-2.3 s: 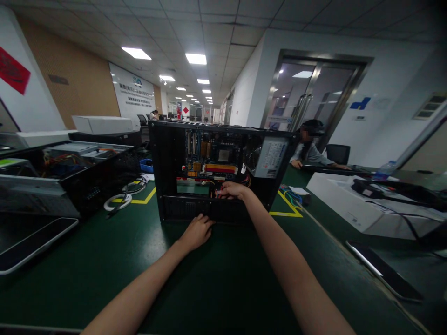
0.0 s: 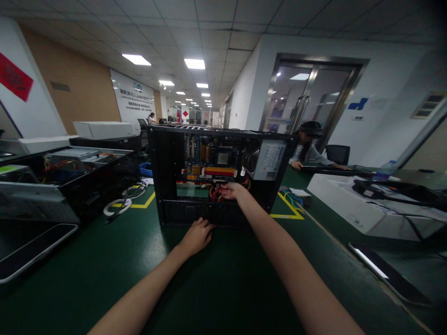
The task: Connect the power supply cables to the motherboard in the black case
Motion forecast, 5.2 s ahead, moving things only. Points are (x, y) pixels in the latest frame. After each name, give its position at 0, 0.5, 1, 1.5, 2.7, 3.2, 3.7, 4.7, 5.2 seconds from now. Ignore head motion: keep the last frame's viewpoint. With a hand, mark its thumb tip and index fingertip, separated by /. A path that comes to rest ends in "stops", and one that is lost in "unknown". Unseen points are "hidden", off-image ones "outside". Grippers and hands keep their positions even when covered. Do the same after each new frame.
red, yellow and black power cable bundle: (217, 193) (218, 193) (217, 192) (217, 193) (232, 190) (232, 194) (232, 194) (226, 194) (229, 188)
right hand: (222, 188)/(222, 187) (222, 186)/(221, 185) (222, 186)/(222, 186) (220, 186)/(221, 187) (216, 193)/(216, 194) (219, 221)/(215, 222) (228, 245)/(223, 247) (223, 195)/(221, 196) (213, 201)/(216, 203)

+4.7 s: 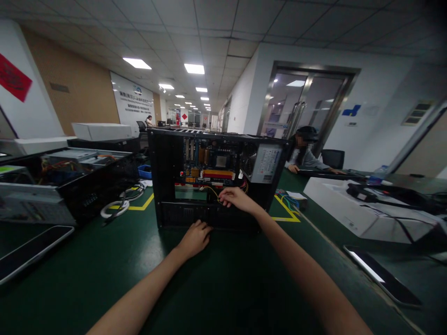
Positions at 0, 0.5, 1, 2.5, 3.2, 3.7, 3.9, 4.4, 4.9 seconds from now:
right hand: (221, 198)/(219, 199) (211, 204)/(214, 206) (213, 211)/(213, 213) (217, 193)/(216, 195) (220, 193)/(220, 192) stops

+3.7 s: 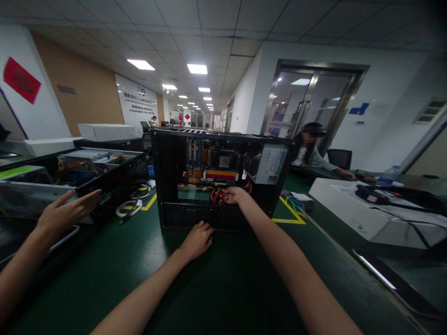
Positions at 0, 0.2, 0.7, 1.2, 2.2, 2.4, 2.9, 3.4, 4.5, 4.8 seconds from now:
right hand: (223, 192)/(224, 190) (223, 192)/(224, 190) (223, 191)/(223, 190) (223, 191)/(223, 189) (223, 190)/(224, 189) (224, 190)/(224, 189) (223, 190)/(222, 189) (223, 190)/(223, 189) (219, 192)/(220, 192) (216, 198)/(218, 199)

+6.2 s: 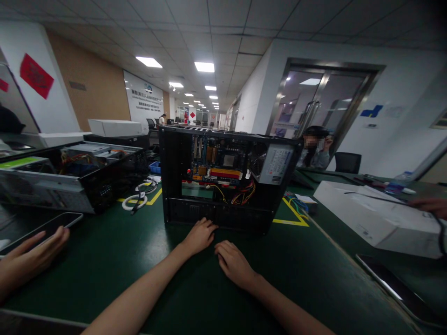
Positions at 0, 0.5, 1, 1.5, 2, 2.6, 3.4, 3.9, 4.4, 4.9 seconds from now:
red, yellow and black power cable bundle: (236, 195) (236, 195) (236, 195) (236, 195) (237, 192) (237, 195) (230, 192) (223, 196) stops
right hand: (221, 257)/(215, 257) (222, 258)/(215, 258) (222, 258)/(216, 259) (227, 218)/(221, 217) (221, 201)/(218, 202) (219, 210)/(219, 212) (217, 206)/(217, 206) (219, 202)/(220, 201) (224, 192)/(225, 189) (228, 191)/(227, 189)

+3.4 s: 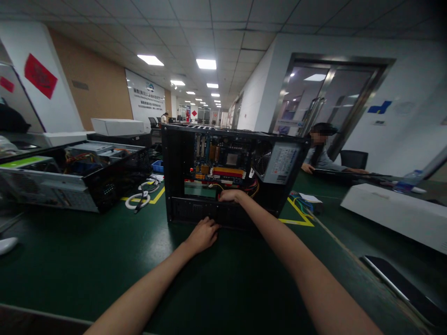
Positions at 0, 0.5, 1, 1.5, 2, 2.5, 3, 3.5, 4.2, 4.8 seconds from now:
red, yellow and black power cable bundle: (233, 191) (226, 195) (225, 193) (225, 194) (225, 193) (225, 192) (225, 192) (225, 192) (228, 194) (237, 192)
right hand: (220, 205)/(220, 205) (222, 201)/(223, 200) (227, 190)/(228, 188) (231, 190)/(230, 187) (230, 188)/(230, 187) (230, 186)/(230, 185) (229, 185)/(229, 186) (228, 187)/(229, 187) (221, 195)/(223, 197) (225, 201)/(225, 201)

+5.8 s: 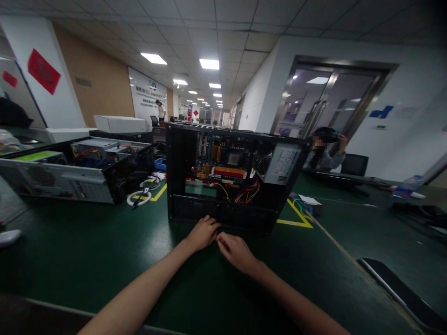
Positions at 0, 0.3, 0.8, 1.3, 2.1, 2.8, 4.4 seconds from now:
red, yellow and black power cable bundle: (240, 195) (240, 195) (240, 195) (240, 195) (239, 191) (240, 194) (225, 193)
right hand: (221, 242)/(217, 244) (221, 252)/(217, 253) (221, 254)/(217, 254) (221, 253)/(218, 254) (224, 197)/(223, 199) (220, 205)/(219, 205) (231, 187)/(231, 185)

